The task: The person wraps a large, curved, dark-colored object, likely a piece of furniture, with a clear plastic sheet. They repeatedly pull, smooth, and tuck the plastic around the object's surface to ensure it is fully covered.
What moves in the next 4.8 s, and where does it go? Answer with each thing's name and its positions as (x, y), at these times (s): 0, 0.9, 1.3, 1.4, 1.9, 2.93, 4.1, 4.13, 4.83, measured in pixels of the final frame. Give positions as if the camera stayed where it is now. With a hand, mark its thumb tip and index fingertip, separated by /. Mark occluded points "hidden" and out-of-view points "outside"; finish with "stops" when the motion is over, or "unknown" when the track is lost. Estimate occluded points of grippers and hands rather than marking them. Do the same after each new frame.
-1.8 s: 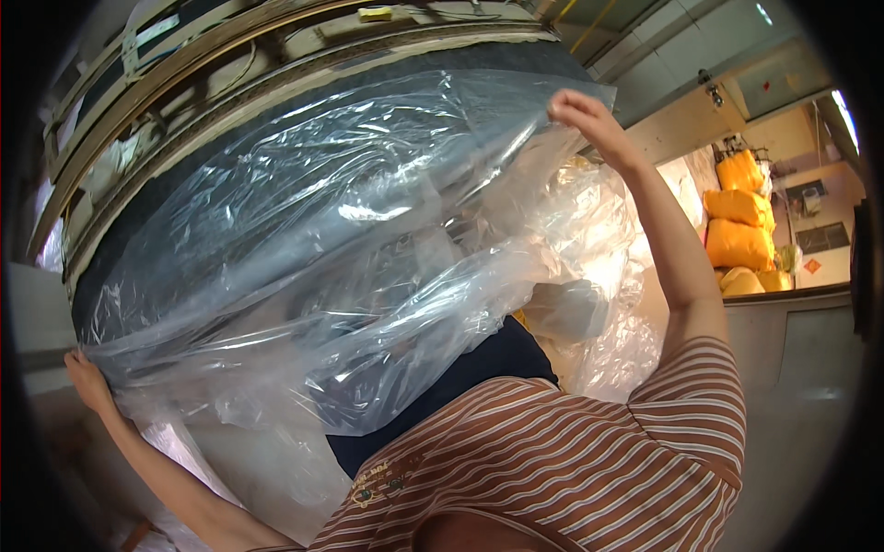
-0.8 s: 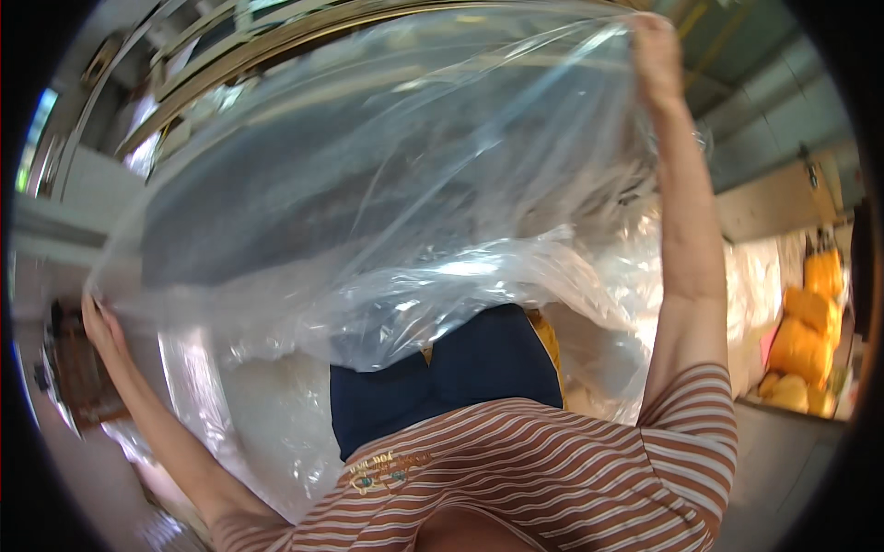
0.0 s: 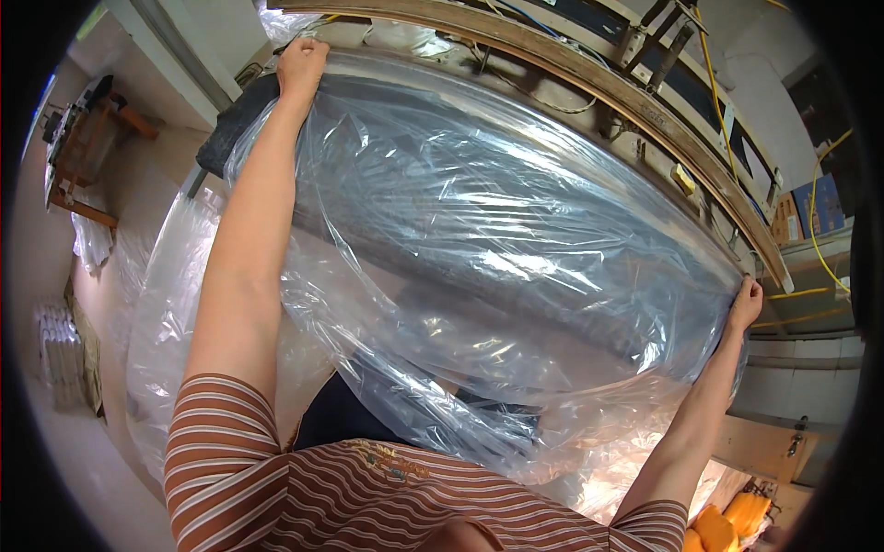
large clear plastic sheet: (483, 262) (478, 279) (549, 333) (553, 330) (547, 354) (486, 334) (564, 351) (566, 352) (550, 319)
left hand: (323, 44)/(316, 47) (203, 73)/(199, 76) (385, 93)/(388, 80) (488, 136)/(487, 118) (311, 137)/(306, 129) (358, 126)/(347, 122) (295, 126)/(296, 128) (287, 128)/(289, 128) (260, 78)/(265, 70)
right hand: (749, 276)/(747, 281) (745, 334)/(738, 336) (708, 360)/(720, 345) (722, 348)/(734, 339) (688, 347)/(709, 324) (590, 259)/(575, 267) (710, 353)/(716, 329) (710, 351)/(716, 329) (759, 271)/(757, 270)

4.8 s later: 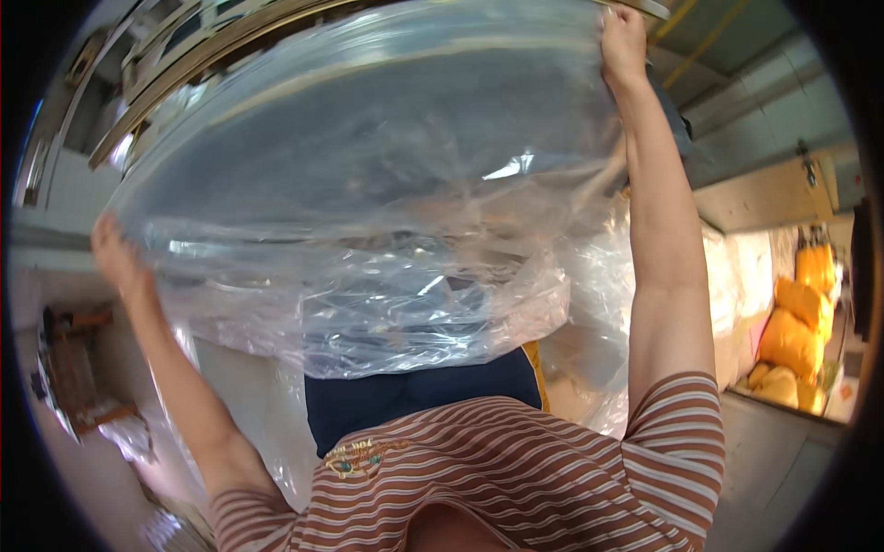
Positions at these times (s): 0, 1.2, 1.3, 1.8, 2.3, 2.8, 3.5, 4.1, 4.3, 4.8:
large clear plastic sheet: (387, 200) (345, 202) (336, 208) (315, 237) (321, 207) (256, 269) (277, 249) (380, 254) (383, 256) (350, 312)
left hand: (111, 220)/(113, 212) (141, 166)/(147, 168) (138, 173)/(145, 174) (318, 78)/(306, 68) (154, 337)/(149, 334) (201, 348)/(208, 341) (339, 415)/(328, 388) (341, 266)/(319, 238) (294, 273)/(282, 271) unknown
right hand: (598, 10)/(599, 12) (572, 35)/(581, 41) (569, 39)/(576, 42) (462, 110)/(437, 67) (530, 94)/(522, 62) (323, 262)/(313, 243) outside (381, 273)/(368, 251) (391, 249)/(383, 203) (498, 352)/(497, 342)

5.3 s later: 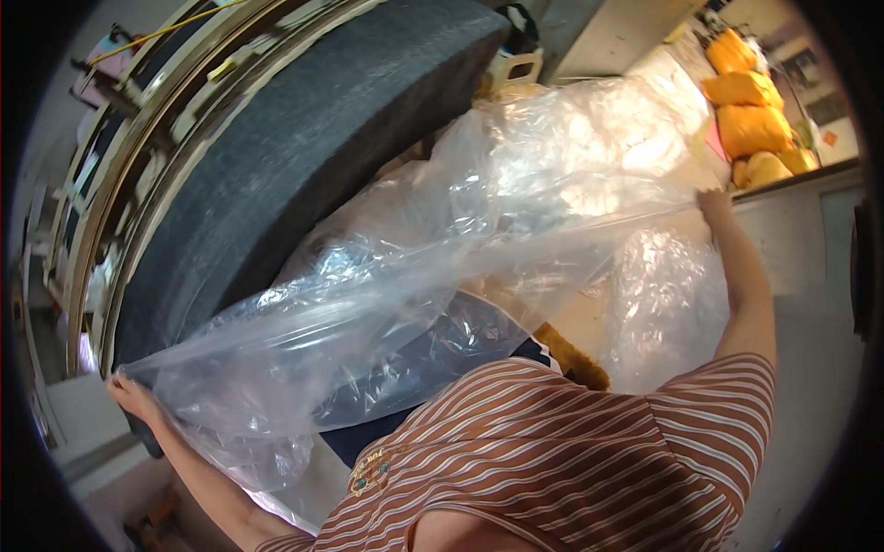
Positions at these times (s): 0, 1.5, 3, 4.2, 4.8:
large clear plastic sheet: (387, 304) (293, 281) (203, 372) (340, 235) (340, 234)
left hand: (120, 372)/(119, 372) (112, 380)/(115, 377) (114, 387)/(116, 387) (128, 424)/(126, 427) (131, 422)/(130, 428)
right hand: (708, 206)/(707, 203) (211, 225)/(199, 230) (316, 266)/(312, 245) (429, 43)/(440, 29) (416, 21)/(420, 21)

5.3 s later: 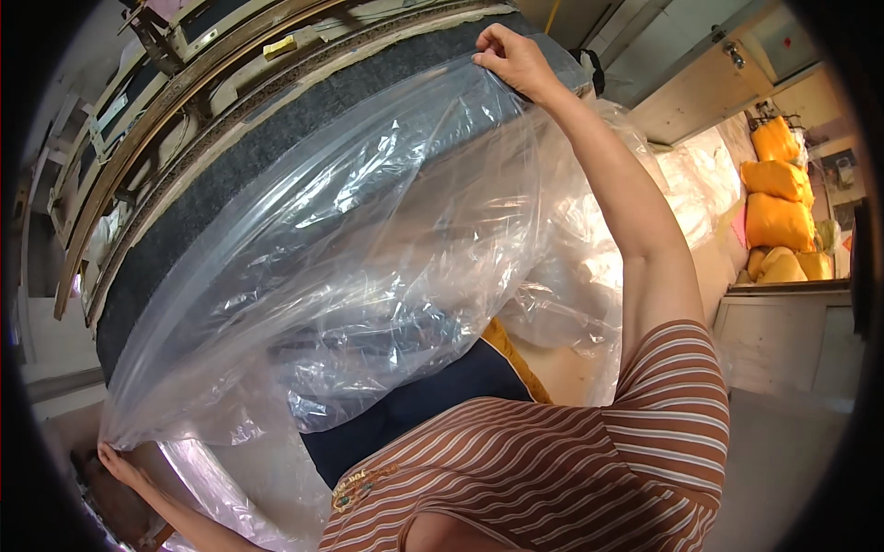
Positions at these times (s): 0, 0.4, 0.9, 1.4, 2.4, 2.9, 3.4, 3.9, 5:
large clear plastic sheet: (366, 255) (275, 242) (264, 248) (257, 253) (343, 235) (380, 271) (456, 263) (419, 248) (289, 288)
left hand: (100, 441)/(101, 436) (87, 430)/(88, 420) (89, 310)/(93, 309) (87, 319)/(90, 320) (118, 220)/(111, 202) (244, 165)/(246, 164) (113, 421)/(121, 426) (122, 435)/(127, 436) (97, 343)/(97, 346)
right hand: (478, 58)/(483, 52) outside outside outside (446, 87)/(460, 91) (613, 225)/(621, 220) (666, 7)/(665, 1) (519, 48)/(523, 19) outside

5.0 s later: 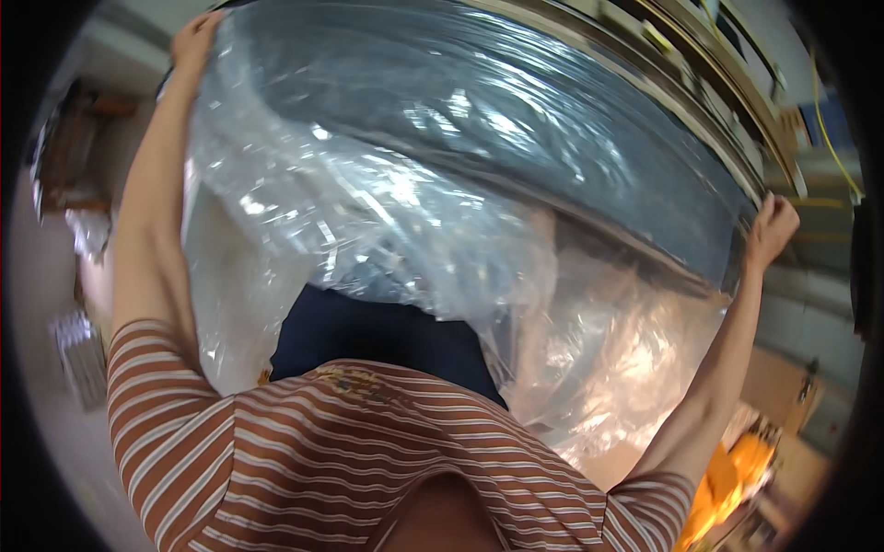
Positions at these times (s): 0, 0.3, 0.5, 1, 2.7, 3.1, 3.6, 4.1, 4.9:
large clear plastic sheet: (463, 186) (416, 213) (413, 214) (435, 219) (557, 326) (516, 226) (532, 217) (521, 231) (485, 162)
left hand: (201, 24)/(196, 26) (208, 13)/(203, 20) (198, 19)/(193, 25) (210, 14)/(204, 19) (233, 12)/(236, 9) (167, 65)/(165, 65) (166, 67)/(163, 64) (102, 184)/(106, 178) (194, 15)/(197, 16)
right hand: (766, 189)/(770, 193) (501, 393)/(496, 391) (566, 316)/(580, 297) (532, 283)/(535, 272) unknown

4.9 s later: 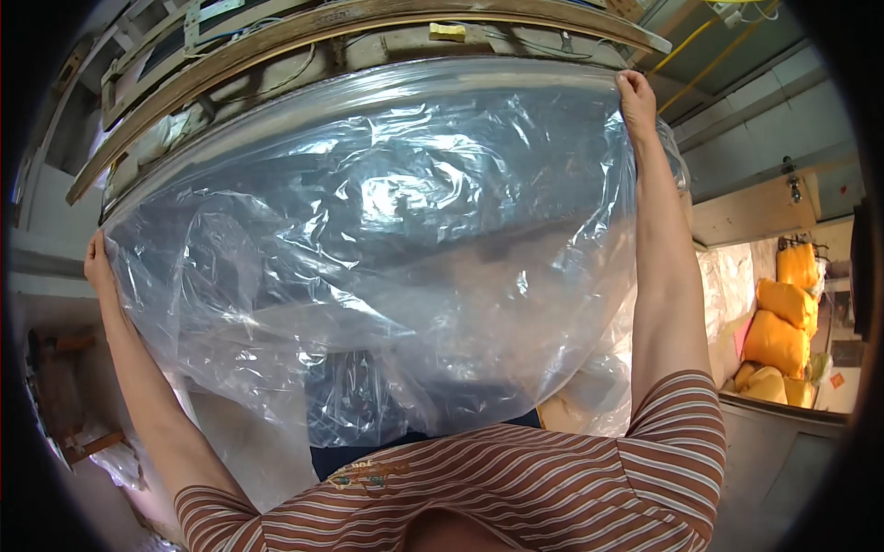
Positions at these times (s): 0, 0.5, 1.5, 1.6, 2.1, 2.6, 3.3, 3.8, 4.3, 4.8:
large clear plastic sheet: (387, 241) (388, 236) (484, 267) (489, 271) (504, 303) (512, 261) (480, 253) (368, 273) (324, 289) (327, 338)
left hand: (97, 233)/(100, 232) (99, 214)/(101, 219) (126, 179)/(122, 154) (214, 140)/(207, 107) (312, 133)/(311, 136) (118, 319)/(126, 322) (105, 319)/(111, 319) (120, 251)/(119, 248) (123, 237)/(124, 236) (121, 234)/(123, 231)
right hand: (618, 74)/(616, 72) (613, 70)/(625, 73) (602, 153)/(605, 161) (610, 164)/(615, 170) (699, 334)/(700, 333) (690, 137)/(694, 123) (639, 126)/(639, 121) (661, 126)/(664, 119) (255, 346)/(234, 306) (541, 471)/(484, 431)

